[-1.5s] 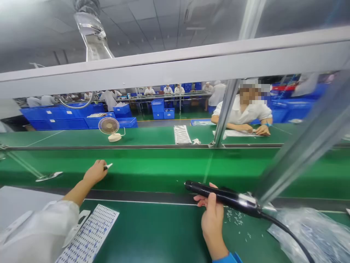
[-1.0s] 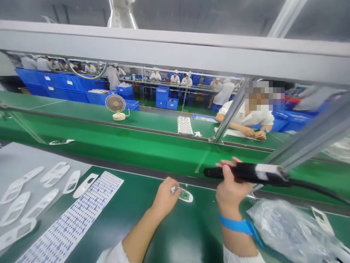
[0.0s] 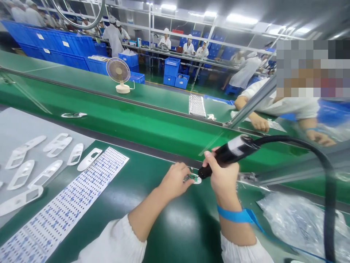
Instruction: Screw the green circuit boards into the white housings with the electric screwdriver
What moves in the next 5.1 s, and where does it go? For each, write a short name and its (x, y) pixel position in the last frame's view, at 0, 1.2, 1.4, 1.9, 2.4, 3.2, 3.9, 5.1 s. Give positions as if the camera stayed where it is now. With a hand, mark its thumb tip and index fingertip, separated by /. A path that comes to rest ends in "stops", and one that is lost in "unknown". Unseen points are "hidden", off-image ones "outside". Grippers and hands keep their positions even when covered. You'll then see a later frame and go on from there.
black electric screwdriver: (227, 154) (253, 158) (275, 164) (265, 164) (264, 164) (263, 167) (262, 165) (237, 159)
white housing with green circuit board: (192, 178) (218, 183) (226, 168) (207, 129) (222, 132) stops
white housing with green circuit board: (74, 115) (74, 115) (74, 115) (74, 115) (74, 115) (74, 115) hidden (201, 179)
left hand: (193, 180)/(190, 178) (192, 181)/(191, 179) (192, 164)/(191, 162) (193, 131)/(189, 129) (208, 185)/(209, 184) (162, 137)/(165, 136) unknown
right hand: (206, 150)/(211, 151) (236, 152)/(238, 147) (258, 152)/(259, 153) (251, 152)/(249, 154) (257, 157)/(249, 154) (259, 158)/(250, 157) (256, 158)/(249, 156) (214, 157)/(220, 156)

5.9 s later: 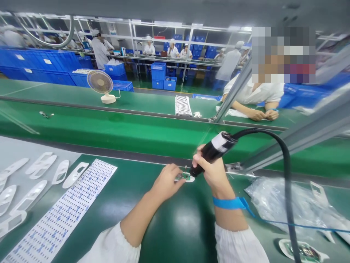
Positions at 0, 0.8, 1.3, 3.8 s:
black electric screwdriver: (212, 152) (261, 156) (260, 160) (201, 164)
white housing with green circuit board: (185, 177) (181, 127) (203, 131) (203, 131)
left hand: (183, 178)/(182, 176) (174, 127)/(170, 125) (207, 186)/(210, 179) unknown
right hand: (195, 153)/(200, 150) (239, 151)/(238, 151) (241, 154)/(241, 152) (189, 157)/(192, 160)

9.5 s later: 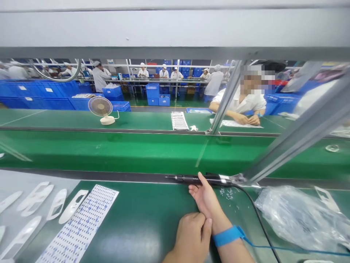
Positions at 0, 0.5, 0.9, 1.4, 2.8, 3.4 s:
left hand: (205, 219)/(204, 232) (207, 224)/(206, 230) (206, 222)/(205, 232) (206, 220)/(206, 233) (208, 218)/(200, 232) (202, 210)/(193, 189)

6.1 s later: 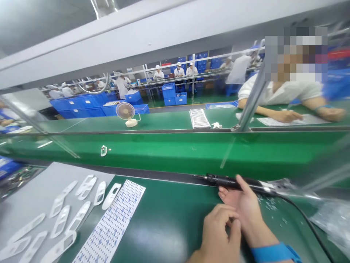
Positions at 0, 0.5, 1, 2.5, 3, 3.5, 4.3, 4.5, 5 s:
black electric screwdriver: (242, 185) (242, 185) (242, 185) (249, 185) (269, 185) (311, 186) (237, 172) (233, 172) (231, 172)
white housing with green circuit board: (104, 150) (104, 150) (104, 150) hidden (141, 149) (208, 207) (208, 199) stops
left hand: (234, 222)/(243, 220) (234, 226)/(239, 218) (235, 227)/(240, 221) (136, 145)/(135, 143) (142, 146)/(142, 142) (207, 202)/(205, 199) (212, 203)/(214, 197) stops

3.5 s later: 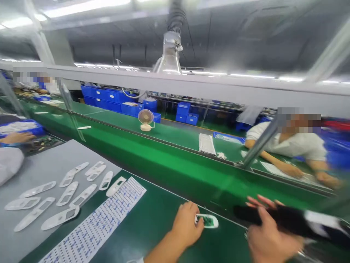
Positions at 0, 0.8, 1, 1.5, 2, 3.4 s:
black electric screwdriver: (290, 221) (245, 201) (241, 200) (238, 199) (278, 208) (307, 223)
white housing with green circuit board: (206, 221) (206, 215) (206, 215) (208, 215) (213, 218) (214, 175)
left hand: (200, 222)/(200, 219) (205, 225)/(208, 219) (205, 225)/(207, 220) (205, 225)/(207, 221) (205, 223)/(208, 219) (211, 227)/(213, 227)
right hand: (258, 206)/(278, 205) (223, 192)/(233, 195) (221, 192)/(231, 196) (217, 192)/(224, 199) (257, 197)/(262, 196) (281, 208)/(285, 209)

